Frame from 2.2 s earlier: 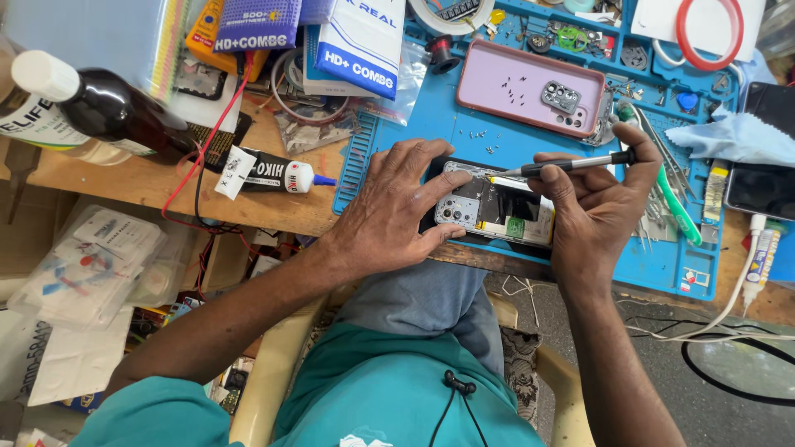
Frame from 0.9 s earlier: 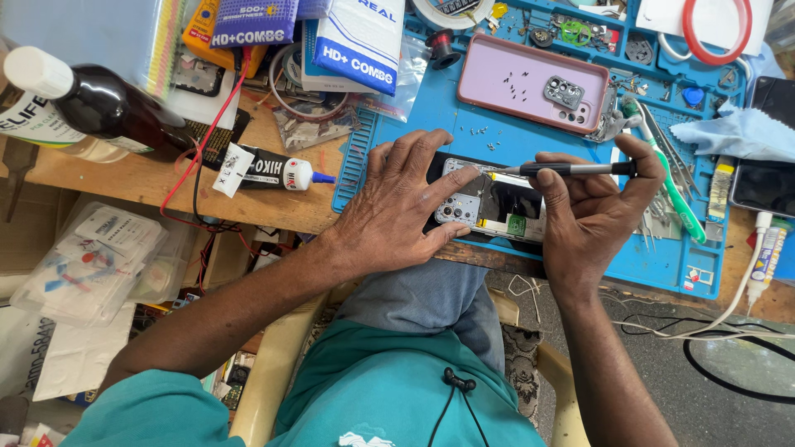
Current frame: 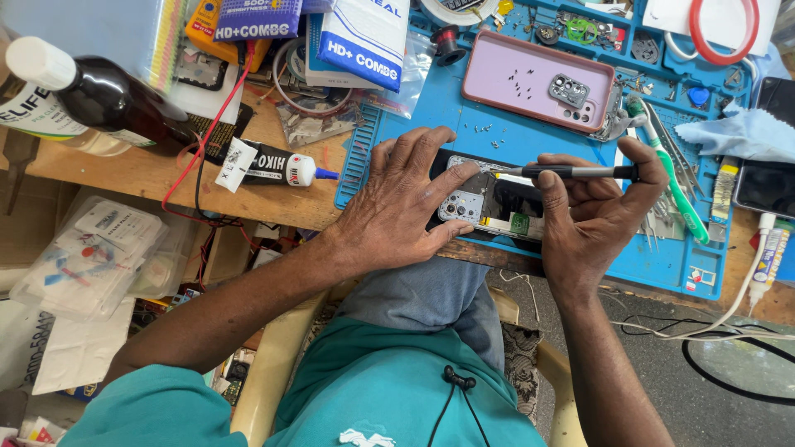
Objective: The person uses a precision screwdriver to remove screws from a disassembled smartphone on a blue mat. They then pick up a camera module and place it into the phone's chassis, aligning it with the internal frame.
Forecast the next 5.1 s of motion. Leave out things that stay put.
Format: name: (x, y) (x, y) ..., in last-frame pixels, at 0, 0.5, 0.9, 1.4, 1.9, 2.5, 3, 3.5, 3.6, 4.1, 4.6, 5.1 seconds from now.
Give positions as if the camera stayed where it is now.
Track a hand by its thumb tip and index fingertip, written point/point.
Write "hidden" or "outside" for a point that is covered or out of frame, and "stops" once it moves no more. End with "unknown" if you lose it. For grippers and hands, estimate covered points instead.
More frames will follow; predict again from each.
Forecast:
black and silver precision screwdriver: (566, 171) (565, 171) (513, 148) (529, 155) (503, 165) (501, 174) (513, 171) (520, 144) (523, 138) (534, 121) (563, 174) (560, 181)
left hand: (466, 232)/(473, 166) (475, 233)/(483, 169) (454, 235)/(461, 166) (488, 290)/(490, 210) (476, 293)/(478, 215) (470, 295)/(486, 228) (472, 292)/(488, 229) (481, 292)/(492, 234) (480, 292)/(491, 234) (488, 291)/(496, 227) (475, 240)/(475, 191) (477, 243)/(477, 185)
right hand: (548, 175)/(617, 155) (540, 171)/(604, 146) (490, 160)/(522, 97) (504, 169)/(542, 114) (491, 180)/(497, 133) (489, 186)/(493, 147) (502, 184)/(520, 137) (506, 146)/(541, 115) (507, 144)/(542, 111) (520, 127)/(563, 90) (551, 173)/(604, 148) (550, 181)/(606, 158)

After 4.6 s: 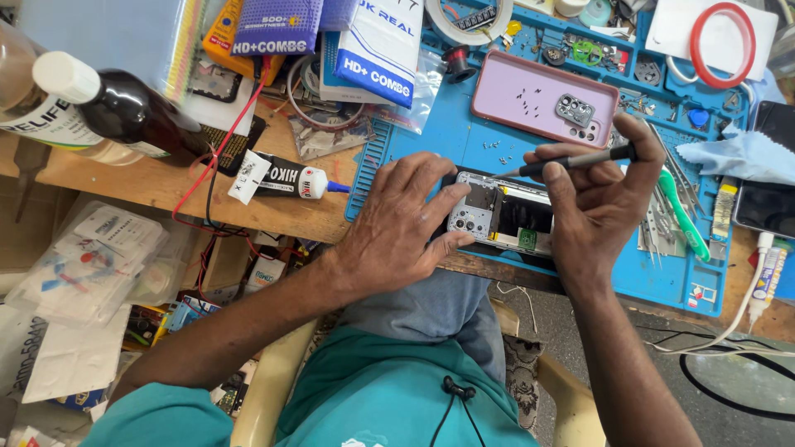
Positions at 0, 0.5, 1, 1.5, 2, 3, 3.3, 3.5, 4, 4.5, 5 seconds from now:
black and silver precision screwdriver: (566, 163) (563, 171) (564, 170) (531, 172) (517, 148) (495, 145) (503, 151) (498, 152) (585, 106) (586, 116) (533, 148)
opened smartphone chassis: (513, 217) (513, 217) (513, 217) (513, 217) (513, 217) (513, 217) (513, 217) (513, 217) (513, 217) (513, 217) (492, 227)
left hand: (463, 244)/(461, 186) (465, 248)/(463, 178) (463, 251)/(465, 177) (473, 284)/(476, 208) (480, 345)/(506, 250) (471, 336)/(502, 250) (471, 334)/(501, 248) (470, 335)/(498, 253) (429, 249)/(435, 157) (432, 250)/(431, 158) (433, 254)/(427, 158)
right hand: (551, 163)/(616, 129) (551, 172)/(620, 140) (552, 171)/(625, 138) (514, 175)/(554, 125) (494, 156)/(515, 99) (468, 160)/(478, 89) (474, 158)/(509, 98) (485, 169)/(499, 107) (564, 106)/(635, 53) (566, 112)/(655, 53) (515, 152)/(576, 110)

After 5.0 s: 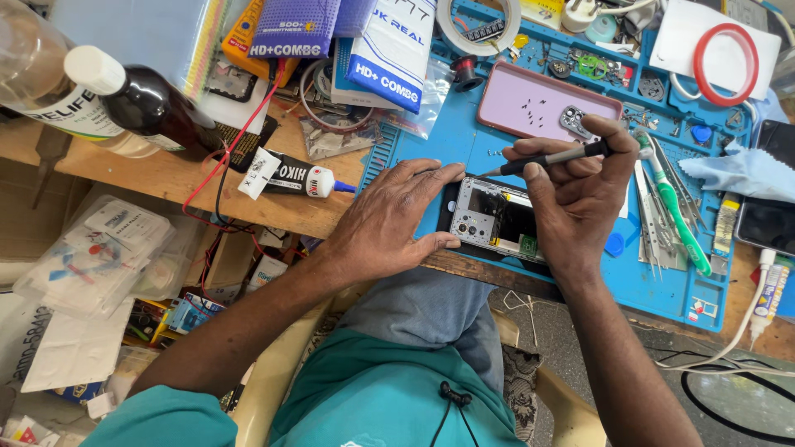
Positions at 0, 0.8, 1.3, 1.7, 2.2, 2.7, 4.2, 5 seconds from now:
black and silver precision screwdriver: (547, 160) (541, 168) (492, 154) (498, 151) (509, 149) (491, 149) (565, 125) (550, 111)
left hand: (453, 247)/(454, 164) (452, 249)/(463, 163) (457, 248)/(467, 155) (453, 247)/(462, 158) (461, 245)/(470, 148) (453, 246)/(465, 153) stops
right hand: (530, 163)/(584, 131) (525, 172)/(573, 140) (477, 166)/(475, 116) (480, 174)/(479, 116) (485, 147)/(512, 96) (476, 176)/(480, 117) (547, 128)/(609, 73) (536, 115)/(582, 62)

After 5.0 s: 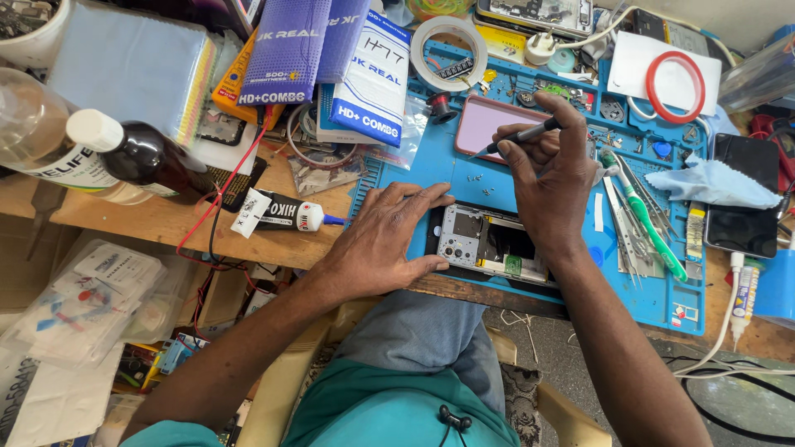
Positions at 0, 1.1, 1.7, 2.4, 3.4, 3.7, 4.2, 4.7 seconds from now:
black and silver precision screwdriver: (515, 139) (516, 199) (515, 198) (516, 199) (469, 198) (465, 194) (474, 190) (472, 188)
right hand: (504, 142)/(539, 97) (501, 199)/(545, 165) (502, 199)/(547, 167) (501, 201)/(549, 168) (453, 215)/(460, 166) (449, 208)/(445, 167) (448, 185)/(465, 134) (452, 208)/(456, 151)

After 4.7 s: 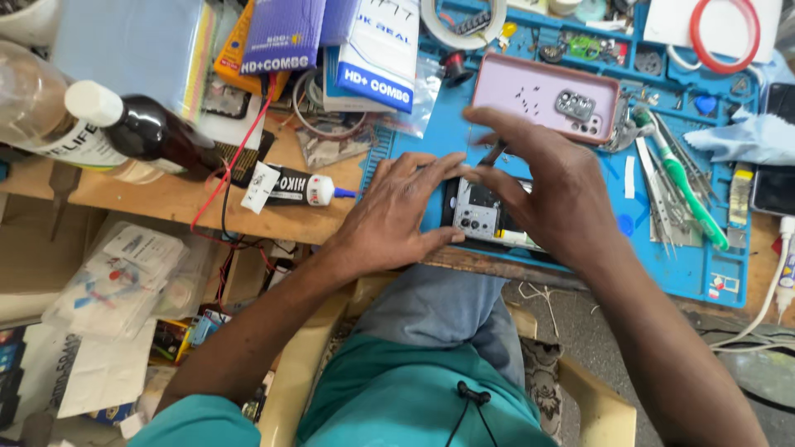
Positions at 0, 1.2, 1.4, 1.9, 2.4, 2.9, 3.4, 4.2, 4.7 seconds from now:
black and silver precision screwdriver: (491, 155) (594, 129) (598, 158) (576, 214) (573, 215) (573, 214) (559, 231) (551, 239) (551, 243)
left hand: (458, 240)/(458, 149) (456, 239)/(462, 158) (453, 238)/(471, 164) (451, 238)/(473, 203) stops
right hand: (469, 179)/(473, 113) (580, 123)/(642, 75) (589, 154)/(654, 109) (568, 204)/(625, 170) (569, 206)/(625, 172) (567, 208)/(627, 173) (544, 228)/(596, 197) (538, 234)/(586, 211) (536, 237)/(580, 214)

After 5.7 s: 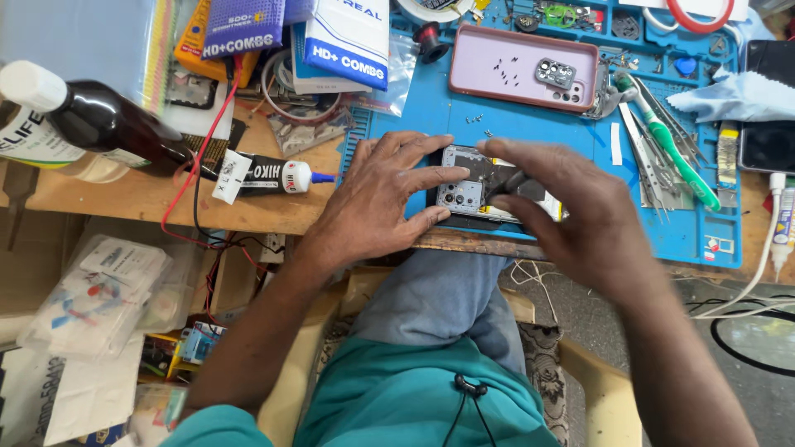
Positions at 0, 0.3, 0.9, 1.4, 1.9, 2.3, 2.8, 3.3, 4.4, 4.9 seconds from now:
black and silver precision screwdriver: (509, 184) (508, 195) (512, 185) (512, 181) (617, 116) (561, 108) (539, 82) (570, 124) (548, 173) (545, 175)
left hand: (441, 218)/(465, 173) (434, 218)/(456, 161) (442, 204)/(456, 133) (465, 211)/(455, 122) (455, 206)/(455, 126) (451, 213)/(454, 131) (454, 211)/(452, 129) (450, 214)/(453, 134) (455, 214)/(456, 139) (452, 221)/(460, 199)
right hand: (493, 209)/(494, 152) (490, 205)/(508, 151) (503, 203)/(519, 141) (496, 192)/(507, 128) (588, 125)/(681, 52) (545, 106)/(601, 55) (522, 85)/(575, 26) (550, 121)/(619, 75) (534, 168)/(595, 129) (534, 168)/(594, 131)

